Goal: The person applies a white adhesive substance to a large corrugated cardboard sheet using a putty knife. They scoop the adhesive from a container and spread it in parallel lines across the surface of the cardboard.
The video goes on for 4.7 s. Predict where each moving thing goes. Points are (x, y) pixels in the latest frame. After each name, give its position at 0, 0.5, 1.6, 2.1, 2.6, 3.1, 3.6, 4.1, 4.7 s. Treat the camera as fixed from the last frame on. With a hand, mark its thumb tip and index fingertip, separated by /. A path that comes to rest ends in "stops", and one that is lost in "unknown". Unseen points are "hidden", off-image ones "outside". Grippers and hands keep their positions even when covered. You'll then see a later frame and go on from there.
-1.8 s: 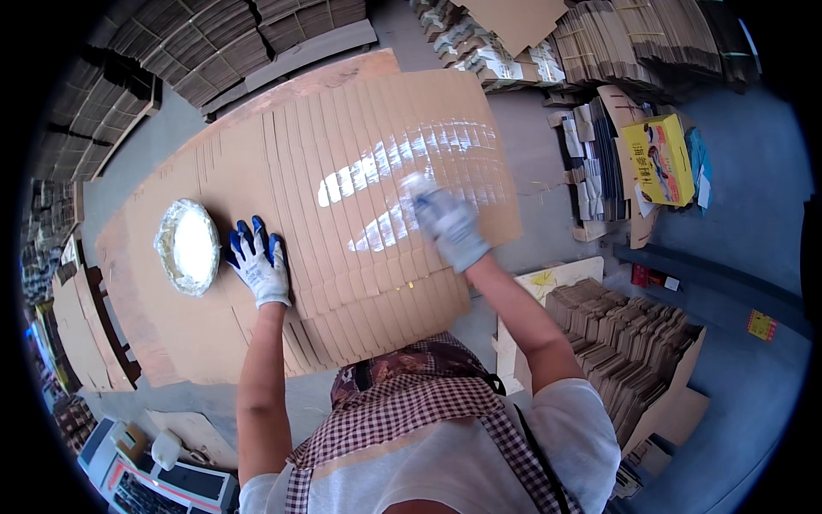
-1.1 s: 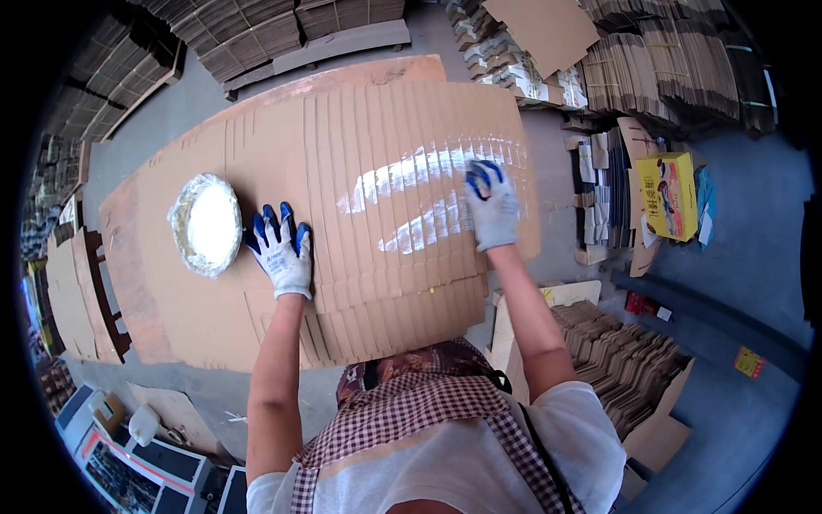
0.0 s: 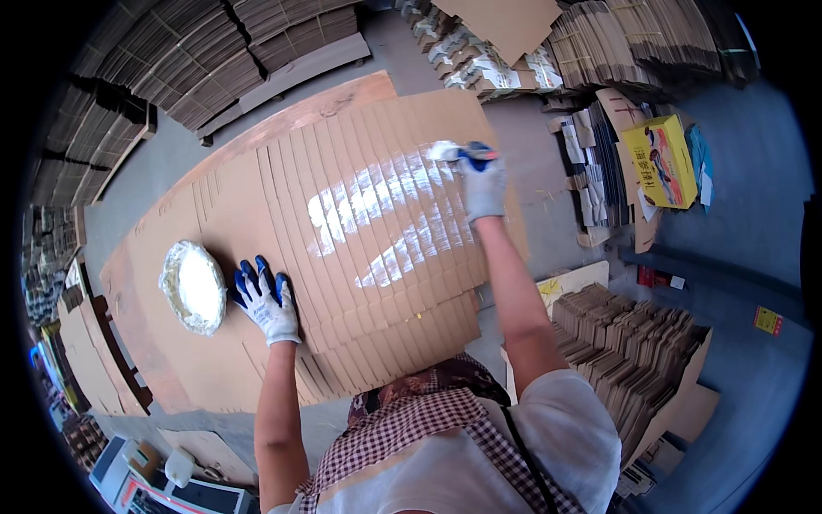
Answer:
glue brush with a red-tipped handle: (460, 153) (509, 142) (285, 203) (272, 212) (289, 248) (307, 300) (320, 314) (350, 296) (469, 256)
left hand: (279, 279)/(258, 258) (279, 281)/(258, 260) (294, 268)/(272, 249) (292, 268)/(271, 247) (284, 270)/(266, 250) (279, 272)/(264, 253) (277, 271)/(264, 252) (279, 272)/(265, 252) (272, 278)/(260, 255)
right hand: (448, 160)/(463, 151) (507, 142)/(522, 141) (282, 211)/(280, 192) (273, 221)/(271, 201) (292, 259)/(289, 237) (310, 310)/(301, 289) (328, 325)/(317, 303) (378, 311)/(356, 294) (468, 280)/(459, 263)

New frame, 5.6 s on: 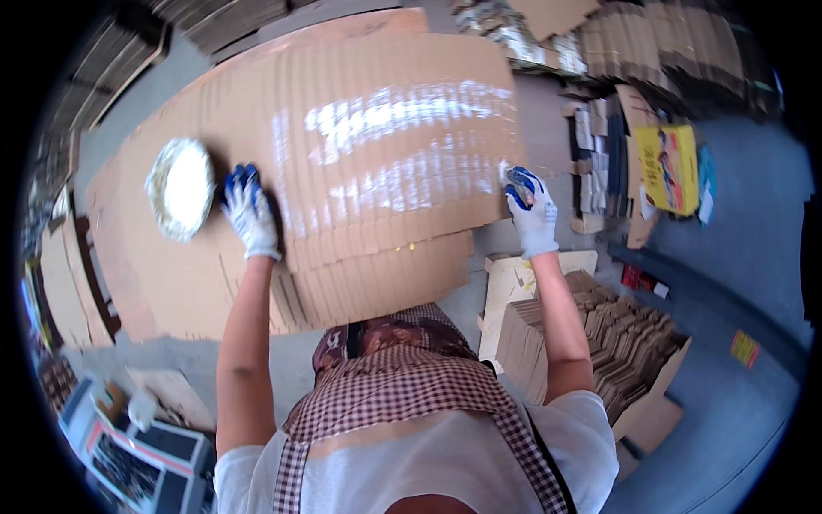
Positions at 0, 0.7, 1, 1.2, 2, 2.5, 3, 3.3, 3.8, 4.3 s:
glue brush with a red-tipped handle: (516, 184) (353, 229) (312, 223) (302, 228) (295, 207) (288, 170) (291, 138) (294, 118) (287, 104) (288, 137)
left hand: (260, 189)/(253, 165) (271, 184)/(264, 162) stops
right hand: (504, 194)/(511, 174) (349, 236)/(355, 209) (306, 236)/(307, 210) (302, 238)/(300, 214) (299, 218)/(294, 193) (289, 182)/(289, 155) (289, 152)/(289, 126) (293, 129)/(296, 105) (283, 115)/(288, 94) (285, 146)/(291, 123)

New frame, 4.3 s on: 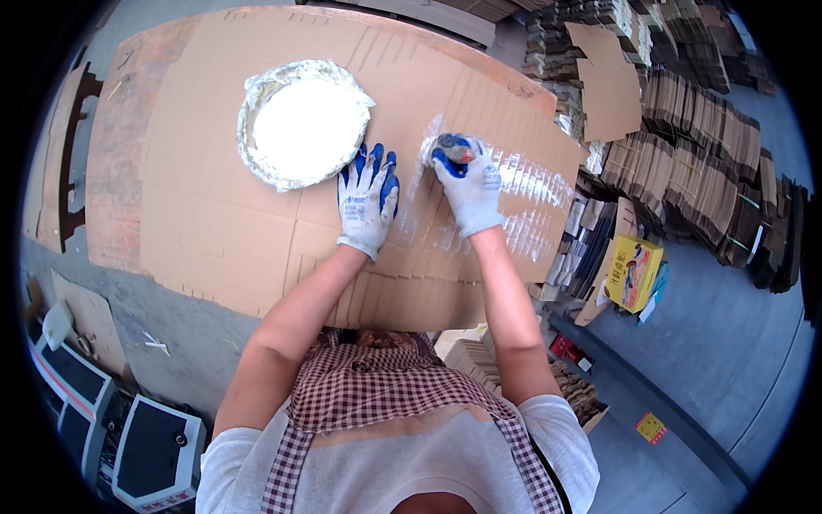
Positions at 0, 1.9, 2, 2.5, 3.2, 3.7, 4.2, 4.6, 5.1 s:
glue brush with a red-tipped handle: (446, 152) (472, 213) (463, 212) (449, 205) (476, 150) (491, 150) (481, 136) (490, 138) (506, 170)
right hand: (440, 158)/(453, 141) (456, 213)/(473, 206) (450, 213)/(468, 205) (440, 210)/(456, 194) (470, 156)/(482, 143) (482, 144)/(499, 139) (478, 137)/(498, 138) (488, 137)/(507, 140) (489, 174)/(503, 162)

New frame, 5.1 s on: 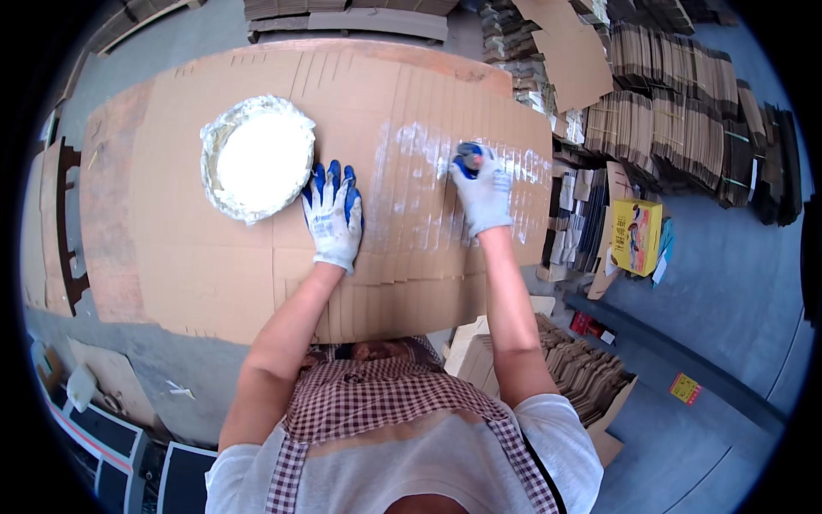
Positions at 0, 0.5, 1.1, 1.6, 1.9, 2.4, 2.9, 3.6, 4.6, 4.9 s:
glue brush with a red-tipped handle: (469, 157) (411, 204) (433, 185) (441, 175) (475, 179) (407, 237) (428, 236) (485, 200) (466, 142) (471, 138)
right hand: (452, 165)/(464, 150) (413, 227)/(411, 205) (432, 199)/(436, 179) (437, 193)/(442, 173) (470, 185)/(478, 170) (410, 265)/(409, 241) (419, 264)/(417, 245) (474, 219)/(477, 200) (453, 138)/(474, 137) (464, 136)/(485, 139)

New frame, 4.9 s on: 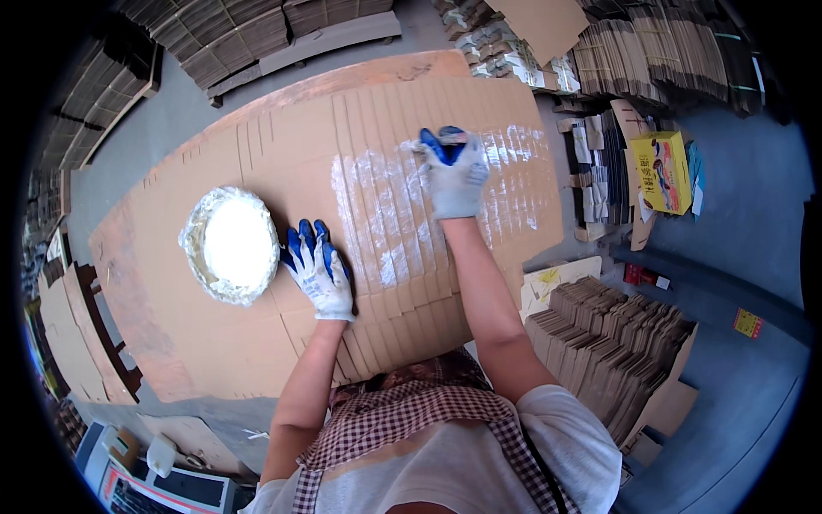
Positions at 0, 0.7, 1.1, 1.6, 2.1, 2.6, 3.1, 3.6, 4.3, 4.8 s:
glue brush with a red-tipped handle: (434, 141) (509, 135) (488, 131) (437, 179) (494, 153) (530, 159) (492, 139) (514, 134) (539, 214) (532, 234)
left hand: (330, 247)/(322, 222) (329, 248)/(317, 223) (326, 248)/(317, 223) (325, 249)/(313, 222) (324, 250)/(312, 224) (320, 249)/(309, 224) (325, 250)/(310, 224) (323, 252)/(310, 224) (310, 247)/(300, 221) (514, 315)/(516, 286)
right hand: (425, 143)/(450, 137) (493, 128)/(516, 128) (475, 125)/(495, 122) (439, 190)/(437, 176) (487, 171)/(490, 154) (519, 169)/(530, 151) (484, 134)/(495, 132) (505, 132)/(525, 129) (536, 215)/(551, 207) (524, 234)/(537, 224)

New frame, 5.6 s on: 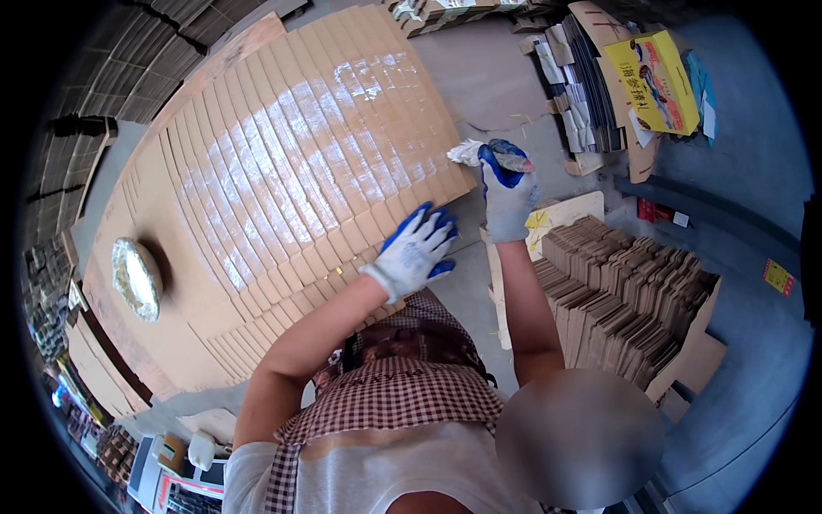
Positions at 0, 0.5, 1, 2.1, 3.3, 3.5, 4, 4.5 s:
glue brush with a red-tipped handle: (489, 157) (481, 146) (459, 141) (379, 118) (338, 98) (406, 68) (422, 64) (475, 95)
left hand: (451, 267)/(451, 233) (497, 194)/(506, 171) (500, 200)/(511, 181) (496, 194)/(506, 181) (506, 201)/(516, 187) (503, 187)/(517, 173) (497, 200)/(504, 187) (493, 200)/(503, 189)
right hand: (482, 160)/(502, 153) (474, 150)/(494, 135) (454, 157)/(463, 134) (391, 146)/(372, 129) (354, 115)/(337, 95) (410, 81)/(404, 63) (426, 77)/(429, 59) (466, 107)/(479, 90)

